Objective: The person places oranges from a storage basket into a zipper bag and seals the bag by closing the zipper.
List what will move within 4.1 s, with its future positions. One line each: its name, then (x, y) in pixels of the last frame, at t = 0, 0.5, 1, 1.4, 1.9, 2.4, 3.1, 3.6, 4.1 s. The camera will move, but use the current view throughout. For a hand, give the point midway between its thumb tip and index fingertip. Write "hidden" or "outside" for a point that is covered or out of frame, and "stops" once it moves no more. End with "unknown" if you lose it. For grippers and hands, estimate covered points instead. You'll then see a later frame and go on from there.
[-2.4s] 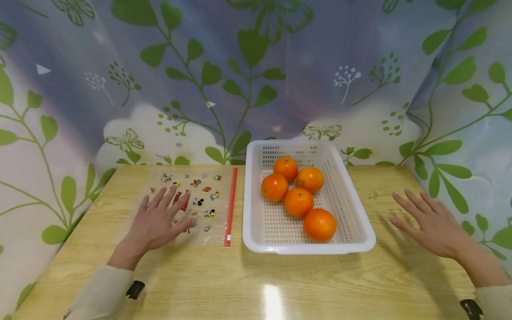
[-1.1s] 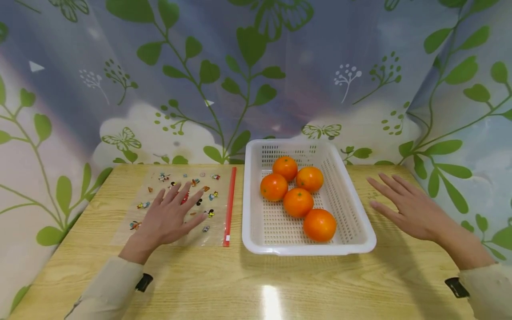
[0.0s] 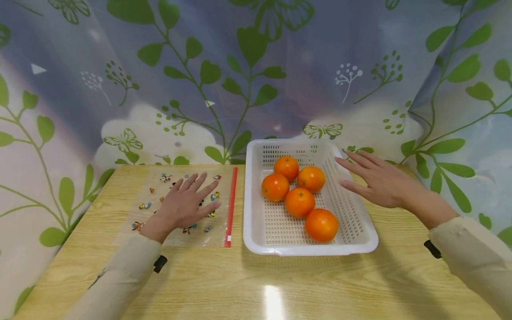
left hand: (220, 191) (226, 189) (233, 190) (235, 190) (232, 192) (230, 200) (233, 201) (234, 196) (231, 192)
right hand: (335, 173) (322, 168) (303, 165) unknown

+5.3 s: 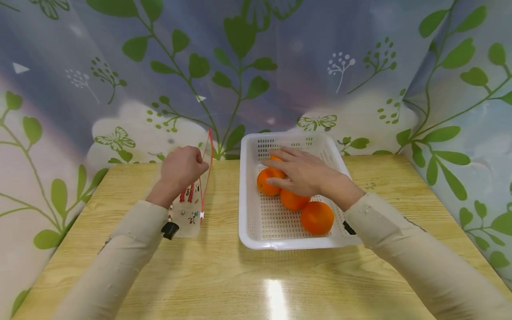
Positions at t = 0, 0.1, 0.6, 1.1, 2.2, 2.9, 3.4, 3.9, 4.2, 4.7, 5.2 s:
clear zipper bag with red seal and cartoon prints: (189, 188) (187, 188) (184, 189) (181, 190) (186, 192) (188, 192) (191, 189) (191, 176) (192, 177) (193, 183) (193, 188)
left hand: (200, 167) (198, 167) (195, 165) (200, 164) (207, 165) (211, 167) (210, 161) (155, 135) (161, 136) (173, 145) (178, 147)
right hand: (264, 172) (263, 171) (246, 170) (233, 161) (216, 167) (216, 168) (218, 170) (247, 156) (245, 157) (237, 161) (247, 160)

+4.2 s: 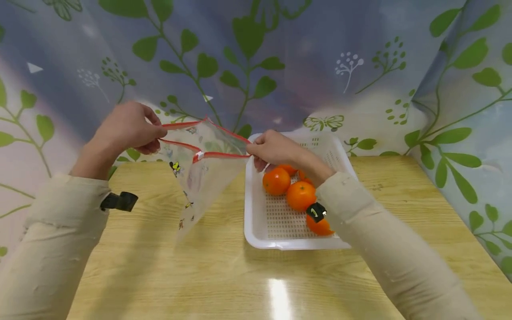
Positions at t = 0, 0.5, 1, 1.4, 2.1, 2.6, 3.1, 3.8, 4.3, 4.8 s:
clear zipper bag with red seal and cartoon prints: (199, 176) (200, 182) (200, 187) (198, 185) (195, 190) (194, 191) (195, 190) (197, 191) stops
orange: (322, 220) (322, 220) (322, 220) (322, 220) (319, 217) (317, 218) (320, 220) (327, 224) (312, 192) (252, 155)
left hand: (169, 135) (181, 144) (186, 146) (190, 147) (193, 152) (196, 155) (198, 156) (203, 156) (204, 157) (207, 159)
right hand: (252, 157) (244, 161) (253, 160) (283, 176) (313, 214) (308, 219) (311, 219) (316, 221) (303, 191) (260, 151)

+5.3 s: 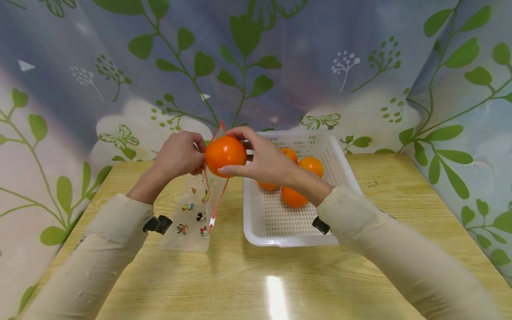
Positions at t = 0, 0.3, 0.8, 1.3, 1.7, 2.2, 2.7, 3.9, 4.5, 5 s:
clear zipper bag with red seal and cartoon prints: (198, 193) (197, 193) (203, 192) (206, 187) (208, 188) (214, 184) (211, 176) stops
orange: (226, 156) (222, 162) (227, 172) (228, 179) (230, 185) (210, 208) stops
left hand: (207, 157) (208, 156) (208, 150) (204, 145) (204, 144) (200, 140) (186, 132) (199, 137) stops
right hand: (225, 152) (221, 160) (222, 169) (224, 176) (226, 181) (227, 168) (276, 135) (289, 191) stops

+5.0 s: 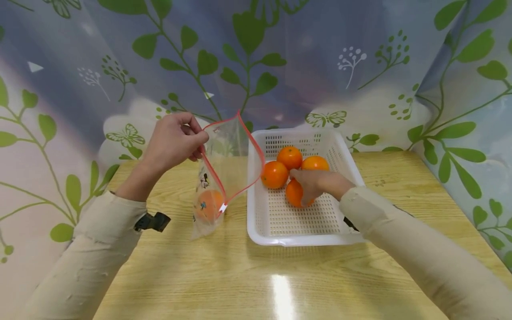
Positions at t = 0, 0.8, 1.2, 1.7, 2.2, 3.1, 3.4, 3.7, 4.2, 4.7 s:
orange: (301, 192) (294, 163) (290, 144) (256, 136) (249, 140) (246, 139) (244, 140) (242, 147) (217, 183) (216, 185)
left hand: (205, 139) (206, 138) (206, 138) (208, 139) (209, 139) (214, 137) (215, 138) (217, 137) (214, 135) (210, 133)
right hand: (294, 190) (294, 161) (287, 141) (258, 138) (249, 143) (245, 142) (243, 143) (242, 141) (255, 134) (280, 135)

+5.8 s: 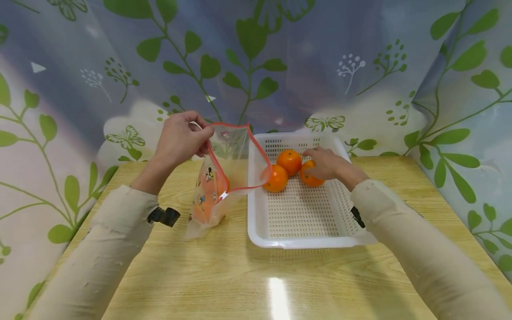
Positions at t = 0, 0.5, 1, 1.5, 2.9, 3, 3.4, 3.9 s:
orange: (313, 173) (312, 173) (314, 175) (313, 176) (266, 145) (259, 149) (243, 167) (244, 180)
left hand: (213, 134) (213, 133) (215, 135) (216, 135) (219, 138) stops
right hand: (301, 163) (306, 166) (308, 172) (308, 173) (263, 149) (256, 154) (240, 169) (238, 179)

